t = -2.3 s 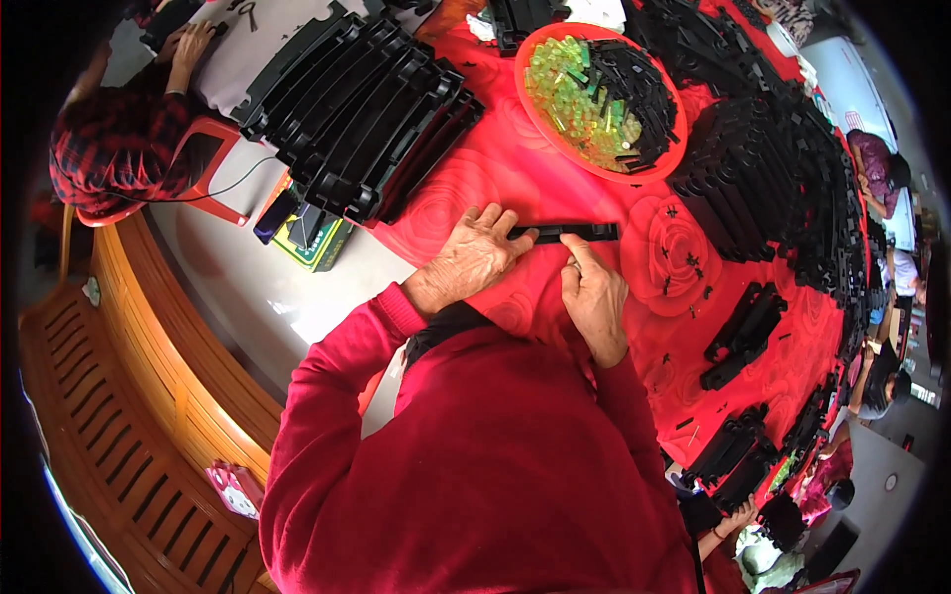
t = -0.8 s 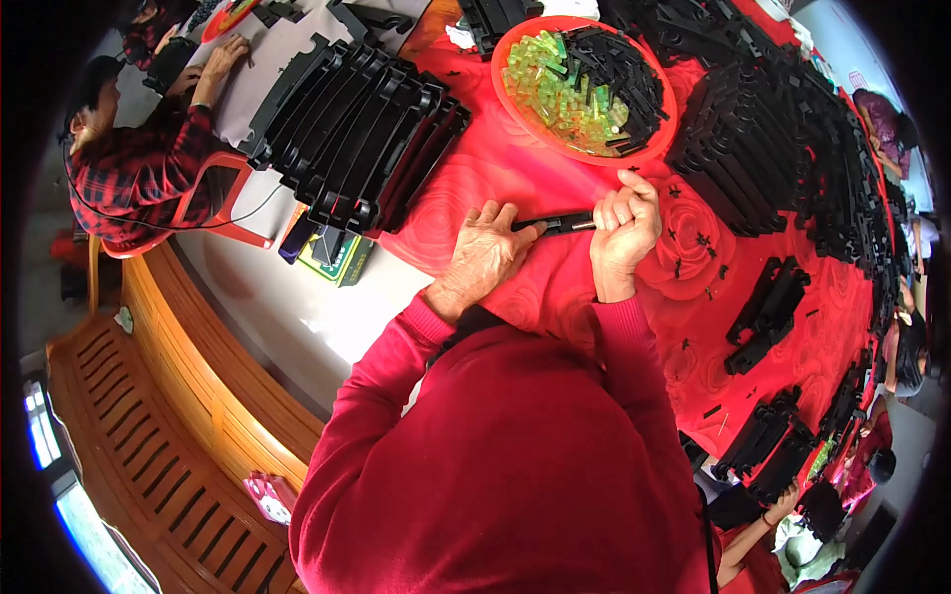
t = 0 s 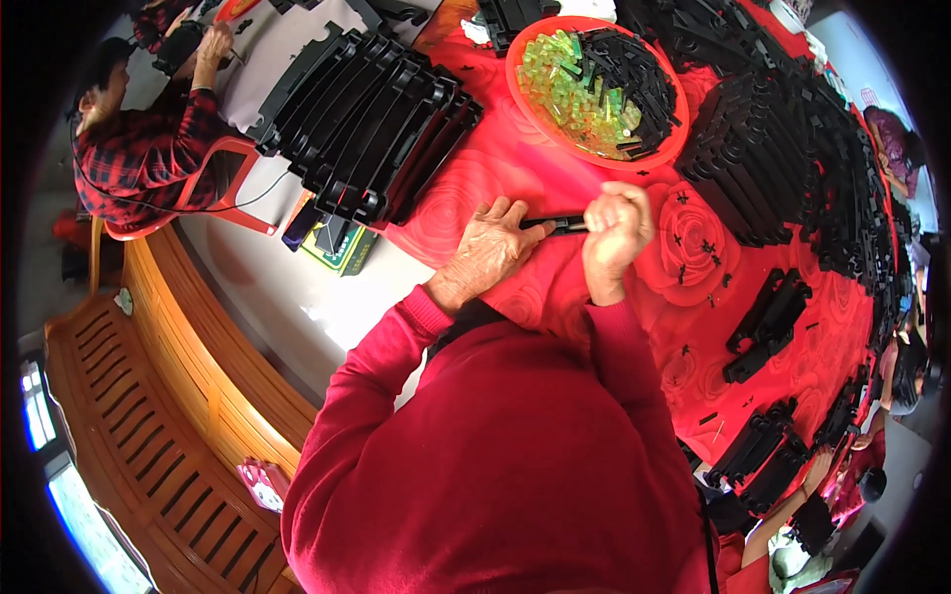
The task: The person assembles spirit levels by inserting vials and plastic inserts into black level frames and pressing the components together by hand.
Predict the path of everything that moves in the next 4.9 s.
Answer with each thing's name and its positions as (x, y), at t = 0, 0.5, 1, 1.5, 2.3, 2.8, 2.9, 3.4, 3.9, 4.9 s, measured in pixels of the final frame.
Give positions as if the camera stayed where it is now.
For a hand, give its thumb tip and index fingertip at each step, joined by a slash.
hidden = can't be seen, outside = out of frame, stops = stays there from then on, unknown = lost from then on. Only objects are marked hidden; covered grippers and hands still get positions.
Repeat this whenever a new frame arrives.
black plastic level frame: (562, 226) (550, 224) (541, 228) (556, 221) stops
thin metal rod tool: (582, 227) (575, 216) (580, 215) (585, 213) (584, 218) (587, 218) (588, 219) (592, 212) (602, 220) (584, 219)
left hand: (530, 244)/(547, 224) (531, 246)/(535, 230) (527, 248)/(534, 232) (539, 235)/(532, 225) (547, 223)/(536, 212) (550, 228)/(541, 216) stops
right hand: (619, 194)/(608, 190) (566, 217)/(585, 206) (558, 223)/(575, 208) (581, 221)/(580, 211) (580, 222)/(572, 210) (582, 224)/(576, 211) (581, 225)/(575, 212) (586, 215)/(582, 205) (631, 195)/(619, 182) (593, 222)/(599, 212)

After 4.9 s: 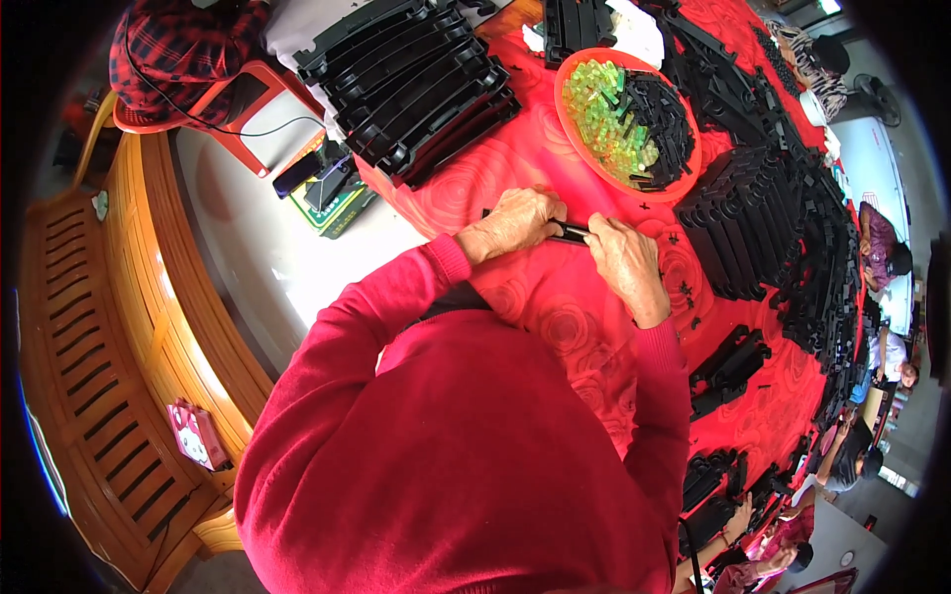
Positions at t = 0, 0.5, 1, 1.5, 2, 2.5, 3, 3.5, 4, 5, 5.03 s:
black plastic level frame: (560, 230) (560, 232) (559, 233) (560, 234) (560, 230) (561, 229) (562, 232) (563, 232) (545, 225) (542, 250) (542, 250)
thin metal rod tool: (584, 233) (583, 234) (583, 233) (580, 234) hidden hidden hidden hidden (609, 242) (596, 236) (599, 236)
left hand: (554, 233)/(553, 223) (555, 234)/(555, 223) (555, 235)/(555, 223) (557, 237)/(554, 225) (558, 233)/(554, 222) (558, 233)/(554, 220) (558, 237)/(551, 223) (560, 228)/(558, 213) (510, 231)/(514, 200) (511, 271)/(524, 243) (511, 267)/(537, 245)
right hand: (592, 238)/(600, 230) (589, 236)/(600, 233) (590, 236)/(602, 234) (587, 239)/(596, 234) (580, 235)/(589, 233) (587, 237)/(598, 238) (583, 237)/(595, 241) (587, 241)/(599, 244) (614, 251)/(613, 249) (598, 245)/(604, 238) (600, 245)/(605, 238)

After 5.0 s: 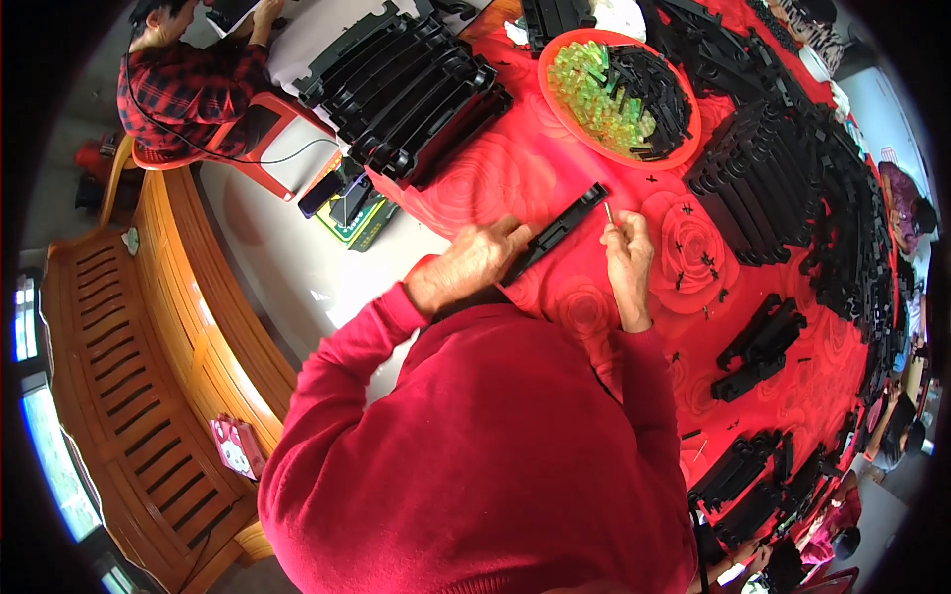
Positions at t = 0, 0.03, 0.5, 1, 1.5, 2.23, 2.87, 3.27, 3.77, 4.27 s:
black plastic level frame: (553, 235) (553, 235) (558, 235) (551, 232) (544, 233) (541, 235) (536, 231) (534, 227) (549, 231) (545, 226)
thin metal rod tool: (609, 217) (612, 217) (641, 237) (595, 236) (570, 240) (563, 243) (557, 238) (563, 238) (557, 257) (583, 254)
left hand: (525, 259)/(534, 229) (524, 254)/(547, 230) (546, 231)/(564, 224) (522, 250)/(540, 222) (515, 249)/(531, 232) (512, 249)/(527, 233) (510, 245)/(524, 229) (508, 231)/(518, 218) (529, 222)/(547, 215) (548, 249)/(526, 251)
right hand: (612, 225)/(618, 218) (614, 225)/(619, 218) (639, 248)/(640, 238) (609, 245)/(616, 238) (580, 241)/(591, 240) (577, 244)/(585, 241) (568, 235)/(574, 232) (569, 247)/(580, 232) (547, 263)/(569, 259) (574, 262)/(573, 269)

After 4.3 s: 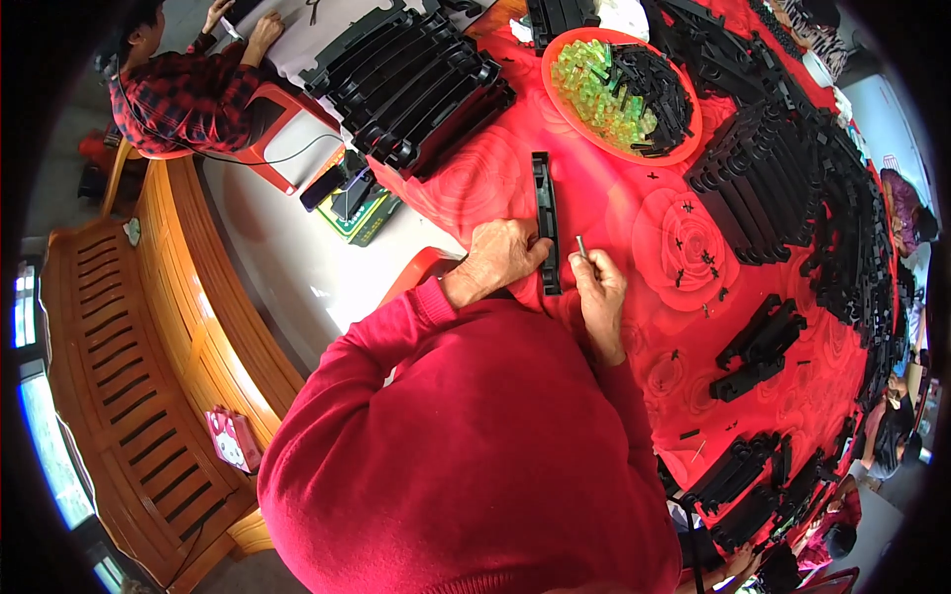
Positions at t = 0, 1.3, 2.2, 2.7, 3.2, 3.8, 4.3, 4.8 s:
thin metal rod tool: (582, 249) (594, 215) (576, 214) (563, 217) (564, 219) (560, 218) (558, 213) (599, 225)
left hand: (547, 244)/(526, 246) (501, 256)/(521, 231) (507, 247)/(543, 223) (512, 248)/(544, 223) (513, 250)/(544, 225) (513, 249)/(541, 223) (509, 240)/(527, 220) (512, 245)/(526, 225)
right hand: (573, 257)/(572, 264) (580, 221)/(587, 214) (589, 221)/(589, 205) (571, 217)/(583, 213) (571, 218)/(580, 212) (568, 213)/(576, 206) (569, 210)/(578, 204) (591, 231)/(599, 222)

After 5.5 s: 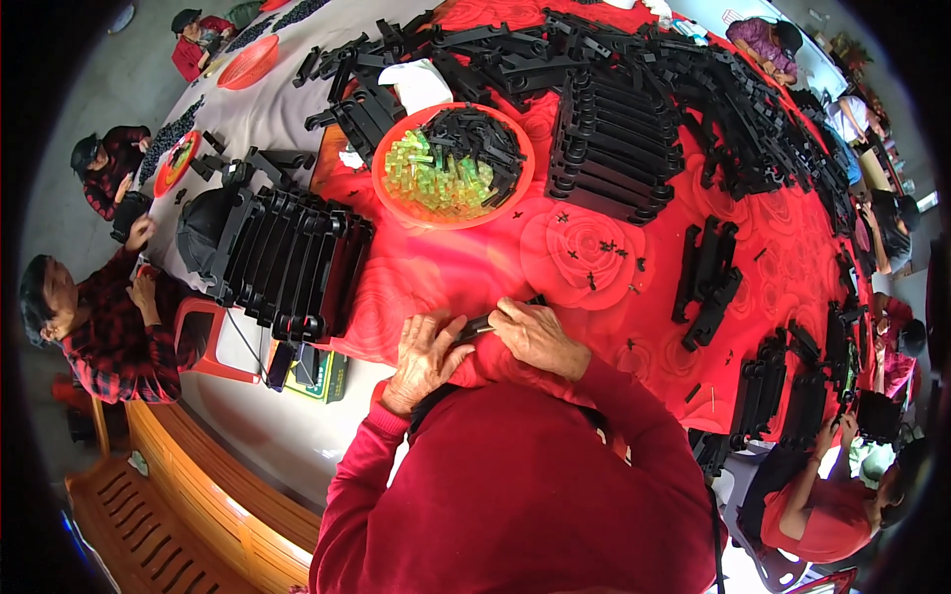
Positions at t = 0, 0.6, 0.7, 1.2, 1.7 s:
black plastic level frame: (478, 325) (611, 173) (615, 162) (610, 156) (609, 179)
thin metal rod tool: (486, 330) (645, 182) (650, 170) (635, 163) (671, 267)
left hand: (470, 352)/(463, 323) (431, 333)/(426, 321) (433, 332)/(429, 321) (430, 333)/(429, 326) (425, 335)/(424, 327)
right hand: (502, 329)/(502, 326) (649, 188)/(653, 183) (652, 176)/(657, 171) (638, 171)/(644, 162) (666, 269)/(673, 268)

